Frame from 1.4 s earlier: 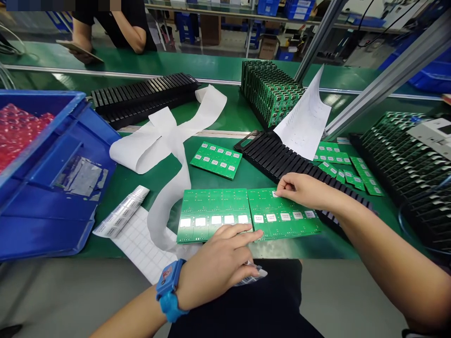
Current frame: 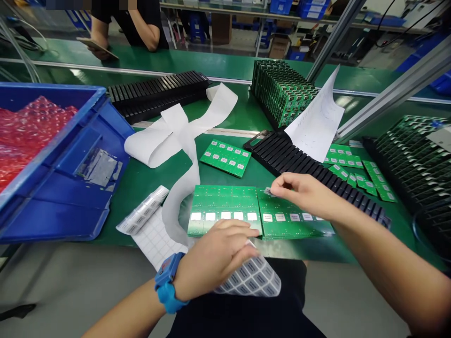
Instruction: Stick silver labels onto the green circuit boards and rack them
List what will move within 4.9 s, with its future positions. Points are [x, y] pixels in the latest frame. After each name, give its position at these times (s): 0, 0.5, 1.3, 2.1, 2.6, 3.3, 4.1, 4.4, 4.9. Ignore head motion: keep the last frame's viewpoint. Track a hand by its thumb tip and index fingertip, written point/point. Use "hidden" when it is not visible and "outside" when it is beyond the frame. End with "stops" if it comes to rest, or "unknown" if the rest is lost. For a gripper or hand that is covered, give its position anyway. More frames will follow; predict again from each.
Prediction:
sheet of silver labels: [250, 277] [250, 285] [241, 285] [208, 257] [207, 255] [209, 264] [203, 257] [199, 257] [203, 276]
left hand: [257, 250]/[255, 255] [266, 268]/[253, 268] [254, 265]/[251, 266] [209, 227]/[211, 235] [208, 230]/[213, 228] [216, 239]/[218, 239] [198, 228]/[206, 245] [194, 226]/[189, 253] [202, 246]/[214, 247]
right hand: [268, 193]/[271, 198] [263, 194]/[268, 196] [251, 192]/[246, 194] [228, 233]/[219, 220] [232, 230]/[223, 228] [236, 193]/[240, 198] [222, 193]/[216, 191] [199, 223]/[204, 227] [206, 193]/[212, 198]

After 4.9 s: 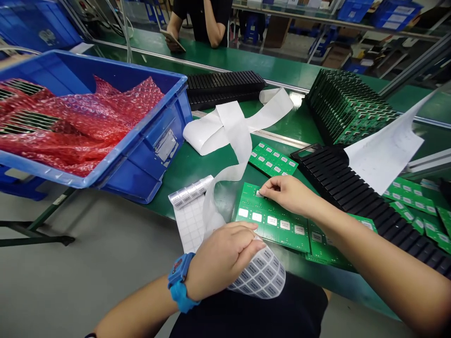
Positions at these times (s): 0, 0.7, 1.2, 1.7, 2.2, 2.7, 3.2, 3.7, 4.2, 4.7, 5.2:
sheet of silver labels: [258, 272] [256, 274] [257, 276] [256, 275] [259, 280] [210, 239] [223, 245] [225, 242] [226, 241] [204, 250] [217, 251]
green circuit board panel: [272, 216] [272, 216] [272, 216] [272, 216] [269, 212] [338, 234] [267, 158] [273, 159] stops
green circuit board panel: [338, 243] [338, 243] [338, 243] [338, 243] [338, 243] [341, 239] [270, 165] hidden hidden hidden hidden
left hand: [262, 244]/[266, 248] [261, 244]/[261, 252] [261, 245]/[256, 259] [262, 243]/[256, 257] [247, 251]/[256, 263] [196, 205]/[197, 197] [231, 218]/[228, 207] [229, 211]/[232, 206] [225, 210]/[222, 221] [204, 228]/[211, 230] [215, 233]/[226, 237]
right hand: [259, 192]/[262, 199] [260, 190]/[264, 196] [262, 183]/[259, 173] [247, 188]/[242, 180] [278, 250]/[285, 221] [360, 271]/[355, 249] [264, 168]/[271, 151] [240, 216]/[243, 221] [246, 208]/[249, 218] [243, 210]/[248, 219] [258, 209]/[257, 204]

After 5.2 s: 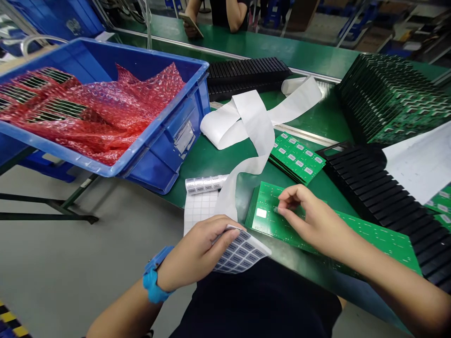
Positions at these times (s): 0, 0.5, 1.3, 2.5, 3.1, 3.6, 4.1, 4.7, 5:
sheet of silver labels: [240, 252] [252, 251] [267, 277] [273, 253] [277, 256] [286, 258] [296, 264] [314, 273] [325, 272]
left hand: [238, 233]/[249, 237] [247, 222]/[239, 243] [272, 247]/[259, 263] [279, 232]/[272, 227] [283, 232]/[276, 237] [286, 231]/[276, 241] [296, 241]/[303, 245] [306, 241]/[288, 261] [320, 247]/[312, 266]
right hand: [282, 210]/[281, 205] [282, 218]/[276, 216] [293, 217]/[298, 227] [301, 244]/[295, 231] [301, 244]/[286, 219] [339, 233]/[332, 239] [328, 233]/[329, 239] [352, 246]/[340, 234] [356, 255]/[350, 239]

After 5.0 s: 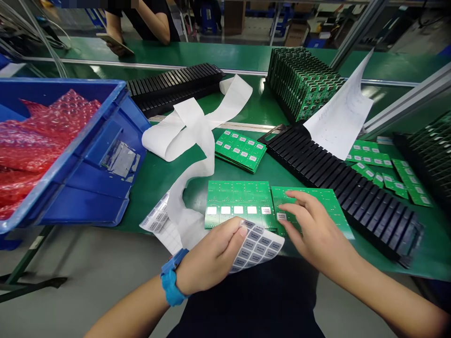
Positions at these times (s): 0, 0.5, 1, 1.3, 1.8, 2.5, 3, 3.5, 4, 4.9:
sheet of silver labels: [254, 247] [255, 254] [255, 250] [257, 251] [259, 244] [258, 242] [251, 244] [252, 245] [255, 247] [267, 243]
left hand: [247, 226]/[246, 246] [246, 233]/[229, 251] [249, 230]/[237, 250] [249, 232]/[237, 251] [247, 227]/[258, 214] [261, 230]/[258, 221] [254, 224]/[253, 231] [249, 221]/[250, 226] [254, 223]/[254, 228] [261, 227]/[270, 229]
right hand: [286, 221]/[279, 209] [295, 209]/[297, 216] [298, 214]/[301, 223] [301, 220]/[300, 228] [319, 214]/[303, 200] [289, 242]/[285, 218] [275, 234]/[266, 207] [326, 208]/[328, 215] [326, 216]/[335, 224] [348, 216]/[342, 217]

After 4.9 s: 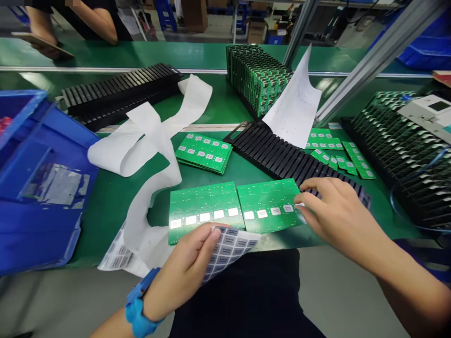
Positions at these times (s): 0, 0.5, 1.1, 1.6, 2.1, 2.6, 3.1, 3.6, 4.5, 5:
sheet of silver labels: [228, 250] [228, 265] [243, 272] [243, 271] [244, 269] [245, 271] [243, 265] [221, 260] [224, 258] [236, 283]
left hand: [219, 234]/[232, 234] [222, 242]/[213, 265] [243, 255]/[232, 271] [243, 253]/[231, 268] [244, 251]/[233, 265] [245, 252]/[233, 268] [240, 244]/[240, 257] [222, 240]/[227, 231] [227, 231]/[228, 238] [253, 267]/[246, 266]
right hand: [302, 205]/[298, 206] [268, 196]/[269, 202] [290, 184]/[295, 187] [297, 183]/[302, 186] [291, 183]/[296, 186] [281, 183]/[274, 177] [284, 188]/[282, 190] [234, 238]/[235, 246] [246, 235]/[248, 235] [269, 189]/[274, 191]

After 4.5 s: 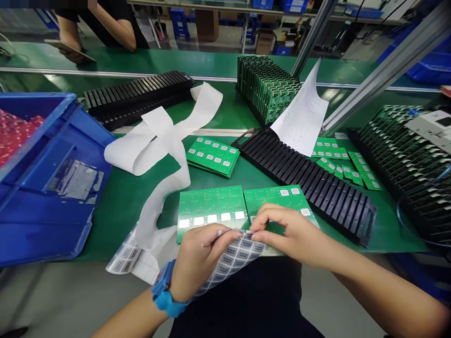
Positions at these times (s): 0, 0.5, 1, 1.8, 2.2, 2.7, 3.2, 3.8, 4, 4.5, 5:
sheet of silver labels: [233, 259] [242, 285] [241, 283] [245, 270] [241, 265] [244, 285] [244, 286] [233, 289] [218, 265] [189, 265] [191, 262]
left hand: [236, 233]/[236, 240] [259, 270]/[252, 269] [257, 266]/[250, 269] [246, 247]/[253, 253] [239, 234]/[243, 250] [259, 265]/[249, 269] [258, 267]/[248, 271] [248, 265]/[239, 270] [210, 233]/[218, 243] [192, 235]/[200, 232] [191, 231]/[197, 230]
right hand: [254, 237]/[255, 237] [276, 194]/[280, 197] [274, 187]/[276, 178] [264, 196]/[262, 197] [243, 240]/[247, 244] [251, 193]/[256, 196] [244, 187]/[240, 183] [236, 194]/[233, 192] [236, 207]/[233, 206] [209, 237]/[216, 243] [212, 232]/[214, 234]

